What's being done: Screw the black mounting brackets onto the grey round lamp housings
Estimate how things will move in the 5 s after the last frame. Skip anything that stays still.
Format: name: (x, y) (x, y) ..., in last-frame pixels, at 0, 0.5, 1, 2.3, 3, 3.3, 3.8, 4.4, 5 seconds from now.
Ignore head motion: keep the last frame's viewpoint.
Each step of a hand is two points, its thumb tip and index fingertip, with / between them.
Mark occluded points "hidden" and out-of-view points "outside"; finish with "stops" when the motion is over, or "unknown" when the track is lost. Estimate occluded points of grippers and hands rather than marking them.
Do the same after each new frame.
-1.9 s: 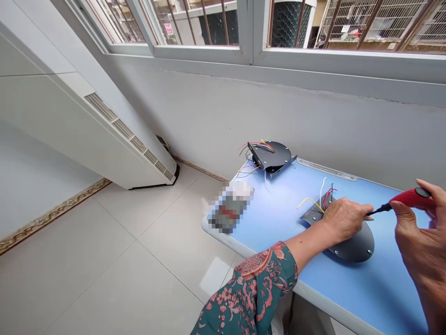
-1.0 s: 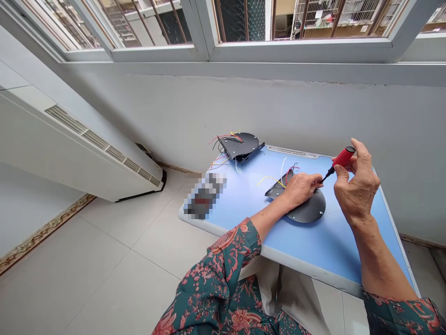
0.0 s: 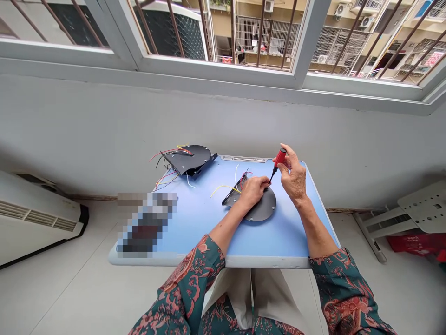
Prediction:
red-handled screwdriver: (277, 162) (277, 162) (277, 164) (302, 170) (291, 179) (288, 180) (285, 184) stops
left hand: (267, 184)/(270, 187) (268, 184)/(268, 187) (268, 185)/(268, 187) (253, 162)/(254, 163) (224, 168)/(225, 168) (262, 173)/(265, 172) (271, 190)/(277, 191) (271, 193)/(276, 195) (278, 206)/(281, 205)
right hand: (280, 164)/(280, 145) (276, 164)/(279, 145) (273, 160)/(276, 147) (307, 165)/(314, 155) (290, 176)/(293, 162) (285, 178)/(288, 164) (283, 184)/(285, 169) (282, 185)/(281, 170) (282, 181)/(284, 166)

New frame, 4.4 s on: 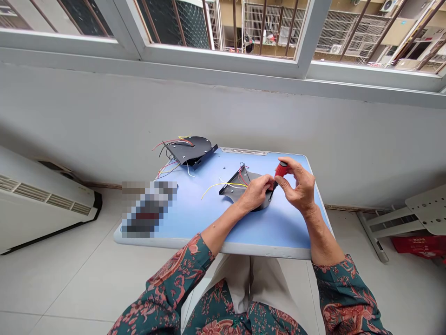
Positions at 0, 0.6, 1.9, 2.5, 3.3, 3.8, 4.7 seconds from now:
left hand: (268, 185)/(273, 188) (275, 198)/(278, 197) (277, 191)/(274, 198) (277, 194)/(270, 198) (280, 198)/(267, 194) stops
right hand: (277, 176)/(277, 161) (278, 172)/(280, 157) (280, 143)/(285, 167) (276, 151)/(280, 159) (285, 159)/(277, 163) (280, 166)/(281, 156) (276, 171)/(275, 157)

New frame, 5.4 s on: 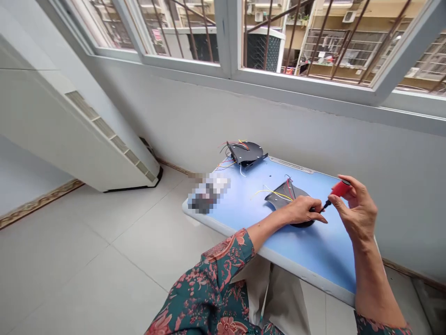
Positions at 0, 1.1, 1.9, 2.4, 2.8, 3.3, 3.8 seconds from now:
red-handled screwdriver: (335, 195) (334, 197) (336, 199) (337, 199) (335, 198) (369, 198) (338, 201)
left hand: (327, 225)/(312, 214) (317, 221)/(314, 222) (310, 219)/(313, 222) (314, 221)/(315, 220) (317, 223)/(313, 220) (281, 170)/(278, 172) (261, 168)/(262, 169)
right hand: (326, 194)/(338, 176) (328, 199)/(346, 179) (333, 197)/(346, 179) (325, 200)/(342, 180) (331, 200)/(347, 181) (376, 194)/(398, 187) (339, 200)/(354, 186)

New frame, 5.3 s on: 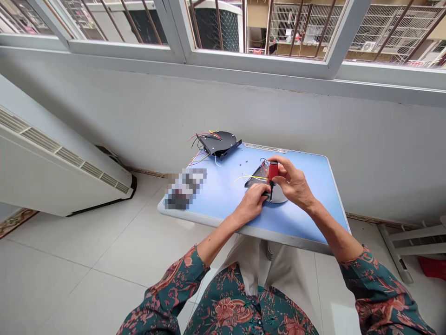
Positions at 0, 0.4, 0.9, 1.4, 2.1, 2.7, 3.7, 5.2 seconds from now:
red-handled screwdriver: (272, 175) (283, 177) (283, 177) (280, 179) (287, 175) (286, 179) (289, 173) (285, 174)
left hand: (263, 197)/(271, 195) (273, 194)/(283, 196) (280, 200)/(282, 202) (280, 198)/(280, 201) (283, 200)/(283, 199) (283, 200)/(277, 201) (282, 203)/(279, 203) unknown
right hand: (273, 179)/(267, 161) (286, 182)/(280, 165) (286, 180)/(280, 162) (281, 177)/(271, 166) (282, 173)/(284, 164) (284, 178)/(282, 172) (288, 174)/(288, 157) (287, 177)/(286, 161)

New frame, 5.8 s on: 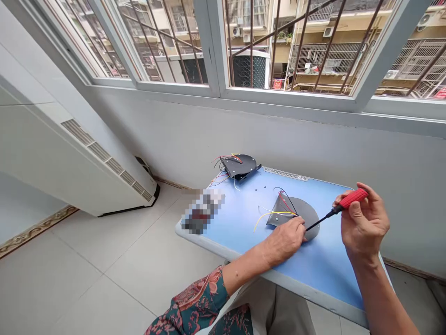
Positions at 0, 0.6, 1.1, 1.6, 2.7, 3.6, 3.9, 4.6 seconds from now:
red-handled screwdriver: (341, 206) (339, 201) (303, 181) (298, 184) (302, 188) (312, 195) (316, 198) (330, 206)
grey round lamp housing with black bracket and wires: (294, 217) (294, 217) (294, 217) (290, 218) (293, 227) (300, 237) (296, 235) (293, 229)
left hand: (304, 236)/(304, 236) (260, 188)/(263, 191) (280, 185)/(285, 183) (277, 191)/(281, 188) (284, 206)/(291, 204) (289, 219)/(291, 206) (289, 215)/(299, 213) (303, 227)/(315, 232)
right hand: (351, 201)/(359, 187) (345, 193)/(354, 183) (303, 178)/(308, 166) (298, 182)/(301, 171) (297, 186)/(305, 180) (304, 194)/(308, 190) (309, 195)/(314, 196) (324, 200)/(331, 205)

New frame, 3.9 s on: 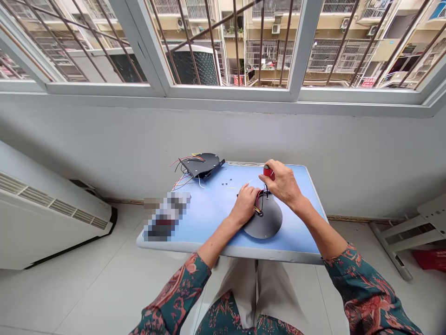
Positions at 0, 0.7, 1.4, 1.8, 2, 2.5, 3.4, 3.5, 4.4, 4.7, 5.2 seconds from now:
red-handled screwdriver: (268, 176) (278, 180) (275, 181) (277, 181) (277, 179) (277, 179) (279, 180) (282, 178) (277, 177) (275, 178) (299, 171)
left hand: (254, 198)/(262, 194) (265, 204)/(275, 205) (273, 198)/(275, 203) (274, 198)/(272, 204) (274, 198)/(273, 203) (274, 198)/(276, 201) (274, 198)/(275, 201) (274, 198)/(275, 201) (272, 199)/(273, 200) (270, 199)/(273, 200) (273, 196)/(276, 188)
right hand: (262, 175)/(266, 175) (273, 176)/(278, 178) (276, 181)/(273, 182) (273, 178)/(273, 174) (281, 175)/(272, 168) (281, 176)/(271, 168) (271, 178)/(273, 170) (273, 176)/(277, 166) (281, 174)/(275, 162) (271, 175)/(271, 170) (310, 164)/(315, 155)

